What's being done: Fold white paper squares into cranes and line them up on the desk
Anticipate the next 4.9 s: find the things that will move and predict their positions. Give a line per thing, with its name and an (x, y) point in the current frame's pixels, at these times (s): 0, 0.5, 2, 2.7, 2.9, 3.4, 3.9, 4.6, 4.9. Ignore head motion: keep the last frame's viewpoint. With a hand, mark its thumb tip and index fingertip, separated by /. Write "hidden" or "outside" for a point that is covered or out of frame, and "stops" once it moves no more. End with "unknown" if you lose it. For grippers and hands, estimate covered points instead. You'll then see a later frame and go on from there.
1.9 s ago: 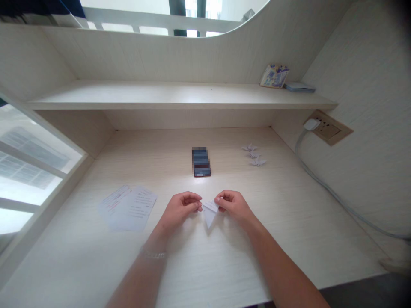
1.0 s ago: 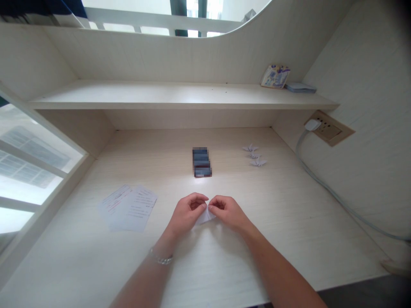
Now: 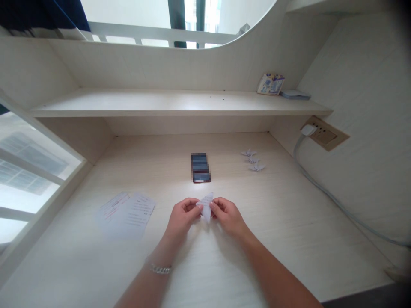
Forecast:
folded white paper square: (207, 207) (203, 202) (206, 208) (204, 208) (203, 207) (205, 204) (212, 207) (215, 215) (216, 216)
left hand: (204, 207)/(203, 205) (203, 206)/(199, 204) (205, 209)/(206, 209) (206, 210)/(206, 202) (207, 210)/(206, 202) (209, 211)/(208, 199) (215, 221)/(216, 201) (207, 209)/(209, 209) (209, 212)/(210, 212)
right hand: (211, 204)/(210, 210) (210, 208)/(207, 208) (212, 210)/(208, 211) (211, 210)/(205, 207) (211, 209)/(205, 205) (215, 211)/(207, 202) (214, 208)/(210, 203) (212, 212)/(211, 206) (211, 214)/(212, 205)

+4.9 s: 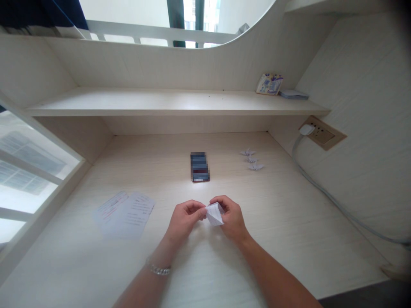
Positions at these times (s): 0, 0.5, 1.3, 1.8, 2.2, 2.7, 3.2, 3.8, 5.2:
folded white paper square: (215, 214) (206, 199) (208, 207) (209, 210) (209, 210) (209, 211) (209, 211) (210, 207) (205, 201)
left hand: (208, 210)/(208, 210) (198, 200)/(197, 199) (207, 207)/(206, 199) (207, 208)/(206, 200) (208, 208)/(207, 201) (208, 209)/(207, 201) (204, 205)/(206, 197) (209, 211)/(205, 214) (210, 210)/(210, 208)
right hand: (209, 212)/(211, 204) (214, 202)/(214, 193) (213, 203)/(212, 197) (212, 203)/(210, 197) (212, 202)/(211, 199) (211, 202)/(211, 200) (212, 202)/(214, 199) (214, 199)/(217, 198) (211, 206)/(213, 198)

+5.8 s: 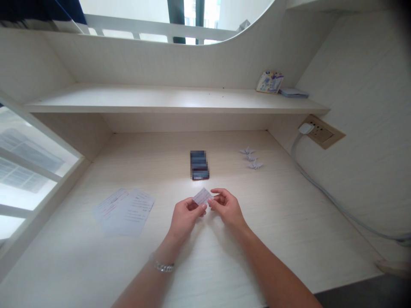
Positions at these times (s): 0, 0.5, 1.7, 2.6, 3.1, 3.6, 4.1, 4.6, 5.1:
folded white paper square: (202, 197) (207, 195) (211, 194) (213, 210) (206, 213) (207, 217) (214, 217) (211, 208) (208, 212)
left hand: (207, 205)/(207, 204) (208, 206)/(207, 204) (212, 213)/(209, 207) (208, 218)/(206, 222) (203, 208)/(205, 208) (205, 210)/(205, 211) (209, 211)/(208, 212) (212, 218)/(209, 220) (209, 210)/(208, 207)
right hand: (210, 201)/(211, 193) (209, 202)/(212, 193) (216, 200)/(217, 193) (216, 204)/(215, 198) (211, 208)/(209, 210) (210, 210)/(209, 213) (215, 204)/(215, 209) (214, 202)/(216, 193) (210, 212)/(211, 210)

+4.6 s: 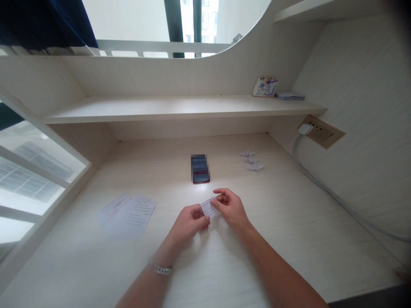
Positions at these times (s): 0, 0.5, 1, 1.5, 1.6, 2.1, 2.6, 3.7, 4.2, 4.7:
folded white paper square: (210, 208) (207, 212) (210, 205) (210, 211) (209, 212) (208, 215) stops
left hand: (211, 218)/(208, 220) (208, 209)/(207, 207) (208, 201)/(206, 203) (207, 205)/(206, 205) (206, 206)/(205, 206) (207, 208)/(207, 207) (204, 208)/(205, 206) (202, 210)/(204, 208) (205, 212)/(207, 210) (202, 210)/(208, 209)
right hand: (213, 202)/(215, 193) (209, 212)/(211, 211) (216, 194)/(215, 192) (211, 205)/(211, 208) (210, 207)/(210, 208) (210, 209)/(206, 207) (209, 210)/(206, 206) (209, 212)/(205, 208) (208, 211)/(207, 213) (208, 211)/(207, 211)

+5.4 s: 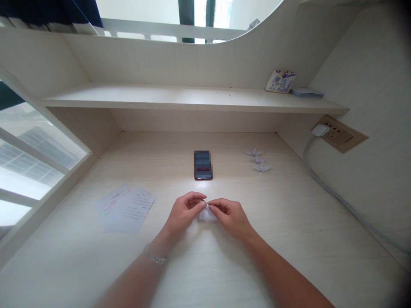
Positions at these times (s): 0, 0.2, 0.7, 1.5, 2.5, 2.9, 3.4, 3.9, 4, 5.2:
left hand: (205, 204)/(207, 199) (207, 205)/(206, 202) (206, 205)/(206, 202) (205, 203)/(206, 199) (204, 204)/(206, 200) (203, 200)/(205, 200) (207, 204)/(206, 210) stops
right hand: (212, 208)/(206, 205) (211, 209)/(205, 206) (210, 210)/(207, 210) (209, 209)/(207, 209) (207, 211)/(206, 209) (209, 208)/(208, 207) (208, 209)/(207, 213) stops

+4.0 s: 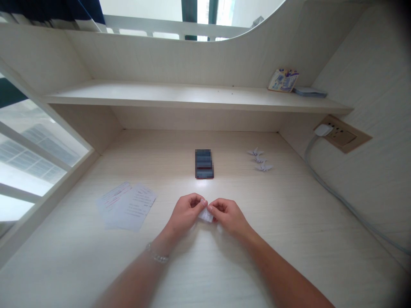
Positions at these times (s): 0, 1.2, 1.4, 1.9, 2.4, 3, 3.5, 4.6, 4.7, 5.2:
right hand: (208, 207)/(208, 213) (210, 207)/(211, 213) (210, 207)/(211, 212) (210, 207)/(209, 211) (210, 208)/(208, 211) (210, 207)/(209, 212) (210, 207)/(210, 211) (216, 211)/(214, 214) stops

